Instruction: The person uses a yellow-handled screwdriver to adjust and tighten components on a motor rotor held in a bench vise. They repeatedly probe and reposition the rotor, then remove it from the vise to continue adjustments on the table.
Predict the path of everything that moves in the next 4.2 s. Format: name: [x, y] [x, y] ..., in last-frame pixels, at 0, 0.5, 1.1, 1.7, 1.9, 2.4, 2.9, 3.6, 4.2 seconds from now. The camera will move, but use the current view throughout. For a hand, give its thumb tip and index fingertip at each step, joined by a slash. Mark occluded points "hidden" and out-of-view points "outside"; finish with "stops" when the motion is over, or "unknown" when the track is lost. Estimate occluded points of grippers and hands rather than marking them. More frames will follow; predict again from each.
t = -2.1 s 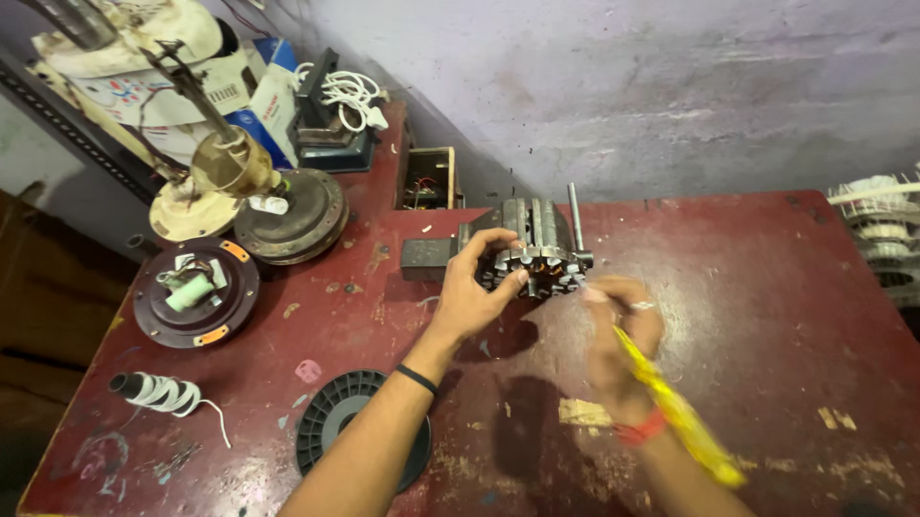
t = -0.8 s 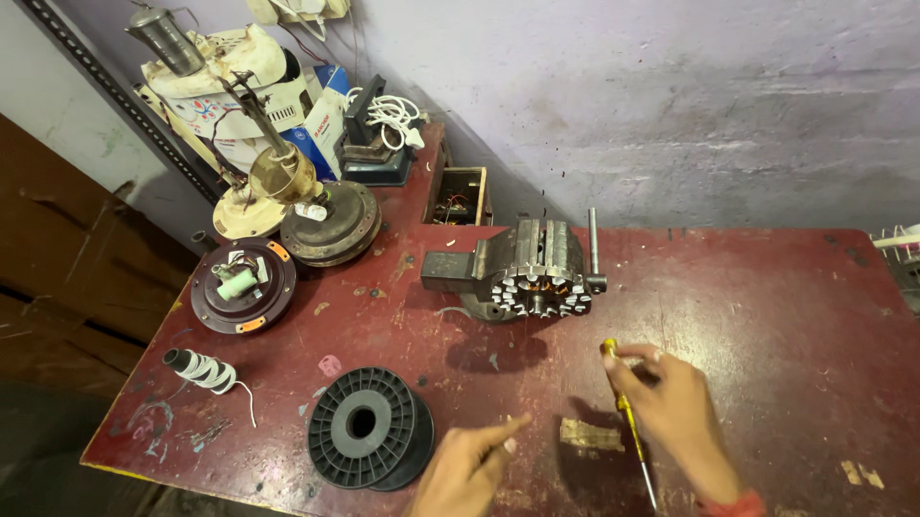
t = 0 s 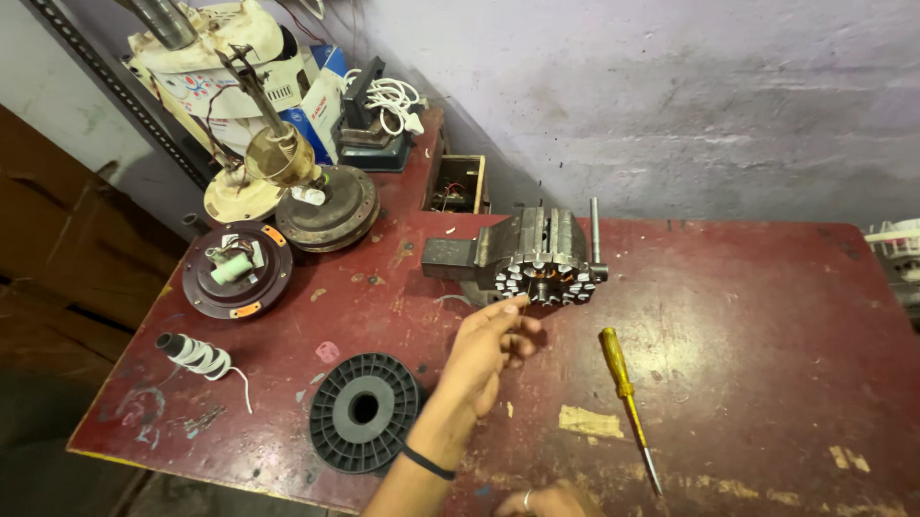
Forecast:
thin copper wire: [526, 395] [520, 355] [510, 292] [523, 318] [519, 335] [507, 363] [512, 373] [531, 390] [544, 361]
left hand: [510, 316]/[526, 308] outside [485, 293]/[502, 312] [510, 329]/[521, 346] [505, 356]/[515, 373] [501, 409]/[514, 426] [501, 455]/[514, 443] outside/[518, 501] [532, 395]/[548, 387]
right hand: [514, 509]/[505, 501] [543, 319]/[537, 289] [541, 283]/[548, 269] [538, 277]/[544, 248] [535, 281]/[538, 252] [535, 282]/[538, 256] [536, 293]/[536, 260] [528, 311]/[519, 307] [567, 362]/[558, 342]

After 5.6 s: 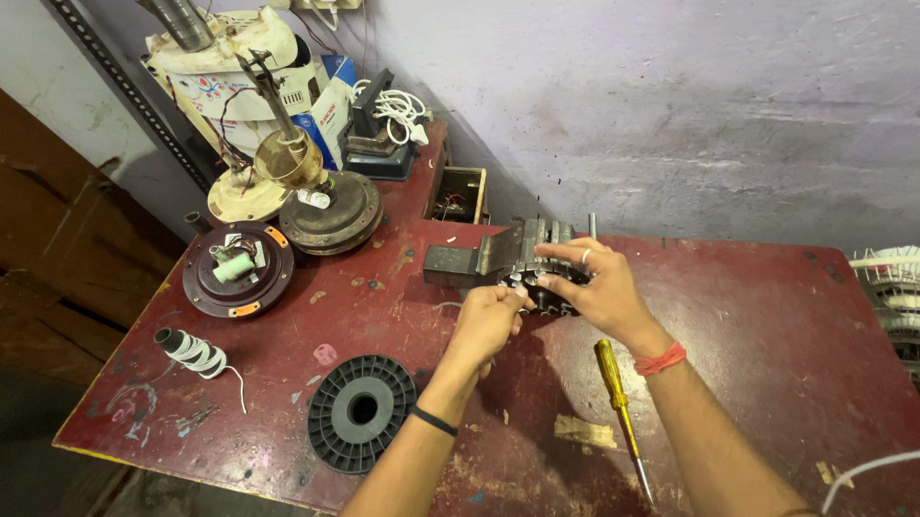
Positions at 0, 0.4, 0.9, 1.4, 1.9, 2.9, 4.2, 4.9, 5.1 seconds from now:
thin copper wire: [529, 299] [527, 309] [522, 320] [527, 369] [525, 355] [521, 397] [537, 288] [518, 277] [516, 275]
left hand: [525, 289]/[532, 311] [524, 310]/[533, 321] [510, 340]/[522, 338] [504, 443]/[522, 431] [491, 384]/[501, 374] [515, 321]/[526, 336] [533, 282]/[535, 309] [513, 274]/[525, 303] [511, 272]/[525, 298]
right hand: [541, 283]/[540, 250] [540, 291]/[536, 263] [541, 293]/[538, 265] [575, 293]/[583, 273] [523, 388]/[516, 379] [509, 490]/[504, 486] [548, 297]/[549, 262] [536, 285]/[532, 254] [535, 285]/[530, 252]

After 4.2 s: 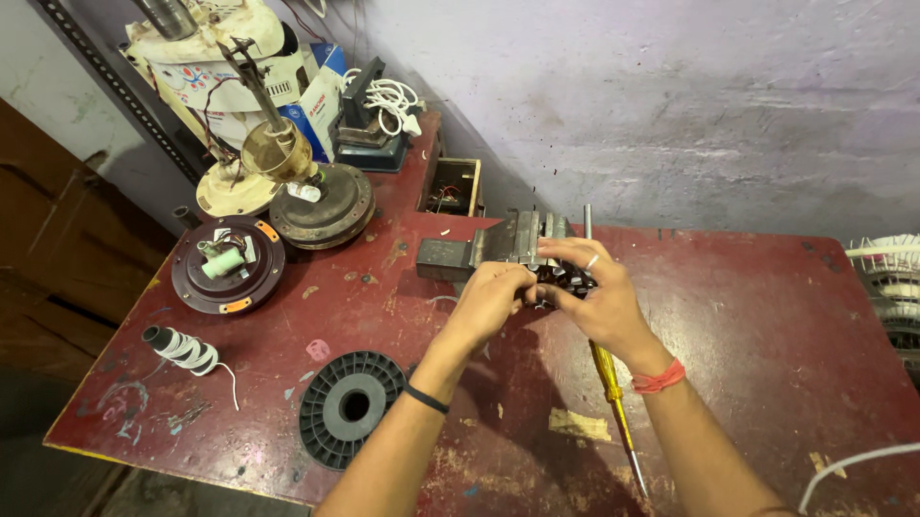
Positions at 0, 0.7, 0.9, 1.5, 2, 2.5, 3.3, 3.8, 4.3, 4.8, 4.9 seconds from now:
yellow-handled screwdriver: [614, 396] [614, 396] [614, 396] [614, 396] [614, 396] [614, 396] [614, 396] [614, 396] [611, 381] [575, 326] [564, 309]
thin copper wire: [530, 280] [512, 270] [510, 267] [512, 273] [516, 284] [525, 329] [532, 343] hidden hidden hidden hidden
left hand: [526, 274]/[529, 302] [506, 266]/[518, 295] [505, 264]/[519, 291] [509, 270]/[526, 294] [509, 285]/[528, 302] [524, 349]/[539, 371] [516, 459]/[510, 444] [523, 270]/[530, 237] [529, 287]/[535, 250] [519, 282]/[538, 246] [514, 277]/[537, 246]
right hand: [542, 290]/[542, 254] [530, 278]/[525, 246] [529, 278]/[523, 244] [534, 278]/[532, 250] [533, 284]/[531, 254] [534, 293]/[536, 259] [537, 379]/[529, 368] [623, 435]/[650, 407] [605, 428]/[608, 416] [556, 307]/[564, 294] [548, 299]/[554, 290]

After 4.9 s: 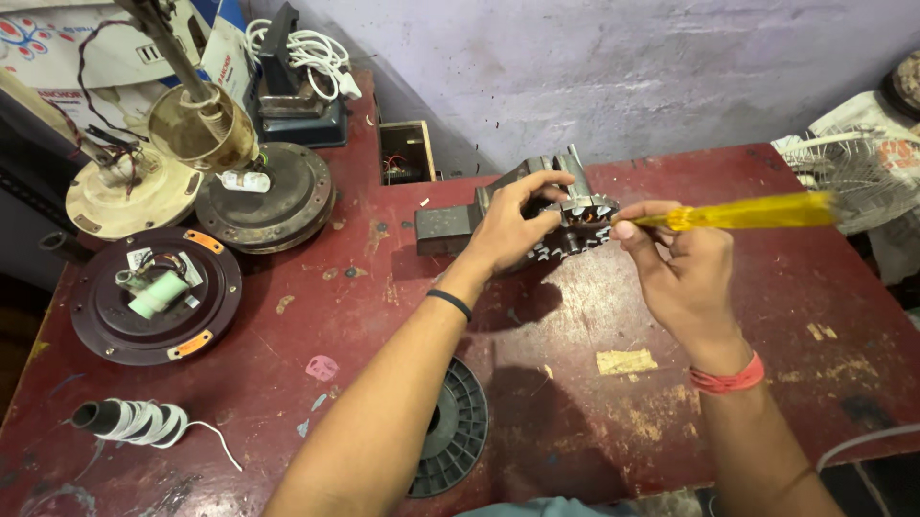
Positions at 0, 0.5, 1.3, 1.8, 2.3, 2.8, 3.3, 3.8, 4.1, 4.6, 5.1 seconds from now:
yellow-handled screwdriver: [687, 218] [658, 174] [621, 182] [673, 193] [706, 277] [688, 261] [687, 268] [701, 284] [691, 278] [672, 267] [678, 262]
left hand: [555, 216]/[570, 179] [545, 214]/[561, 180] [549, 216]/[559, 183] [558, 216]/[560, 177] [565, 228]/[563, 181] [567, 228]/[563, 181] [566, 223]/[561, 176] [572, 223]/[561, 177] [569, 217]/[547, 176] [573, 214]/[556, 168] [573, 211]/[556, 170]
right hand: [622, 224]/[625, 213] [610, 198]/[607, 188] [591, 205]/[592, 199] [617, 204]/[611, 200] [628, 246]/[628, 235] [620, 240]/[618, 231] [622, 243]/[621, 234] [638, 248]/[638, 240] [630, 242]/[628, 235] [618, 231]/[618, 223] [619, 232]/[619, 223]

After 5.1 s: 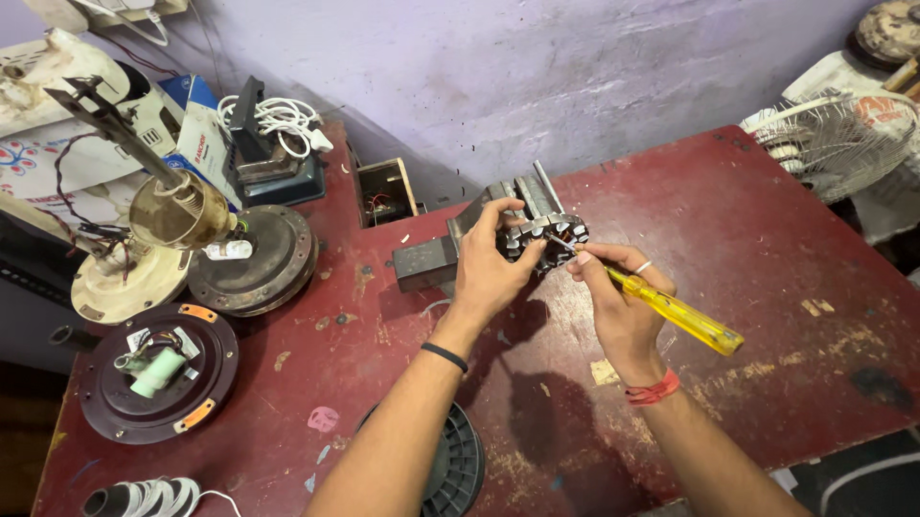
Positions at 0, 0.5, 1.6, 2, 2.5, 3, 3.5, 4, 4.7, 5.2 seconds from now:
yellow-handled screwdriver: [637, 287] [636, 287] [624, 308] [631, 307] [609, 324] [670, 300] [615, 343] [604, 350] [577, 367] [577, 367]
thin copper wire: hidden hidden hidden hidden hidden hidden hidden [541, 273] [588, 216] [576, 211]
left hand: [541, 242]/[519, 205] [541, 243]/[519, 207] [525, 248]/[516, 206] [503, 241]/[508, 210] [526, 249]/[519, 214] [509, 247]/[520, 209] [513, 250]/[522, 213] [517, 245]/[520, 212] [540, 249]/[541, 214] [531, 250]/[554, 228]
right hand: [587, 257]/[586, 248] [588, 256]/[587, 249] [582, 263]/[579, 257] [587, 263]/[586, 258] [574, 275]/[575, 269] [640, 304]/[636, 304] [619, 338]/[631, 333] [541, 280]/[539, 276] [622, 211]/[617, 210] [594, 207]/[588, 206]

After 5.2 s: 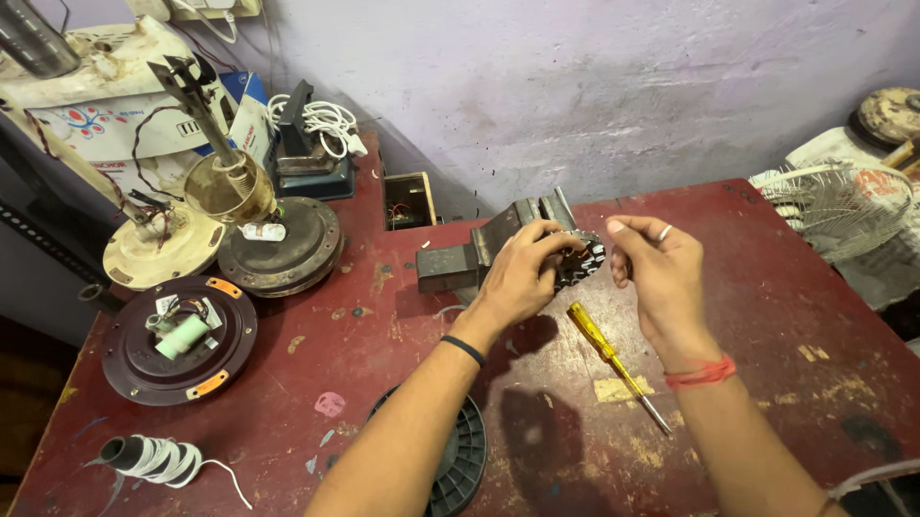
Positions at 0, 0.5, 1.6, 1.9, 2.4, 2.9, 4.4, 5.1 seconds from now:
thin copper wire: [598, 230] [579, 252] [552, 274] [555, 325] [569, 329] [569, 321] [592, 227] [580, 253]
left hand: [552, 262]/[576, 243] [559, 261]/[576, 225] [528, 259]/[541, 239] [545, 262]/[551, 235] [564, 260]/[553, 227] [556, 258]/[542, 212] [549, 265]/[572, 237] [555, 259]/[569, 234]
right hand: [615, 227]/[609, 227] [586, 255]/[583, 253] [556, 278]/[557, 282] [558, 360]/[559, 367] [576, 371]/[573, 359] [588, 350]/[595, 340] [610, 219]/[607, 220] [588, 255]/[583, 252]

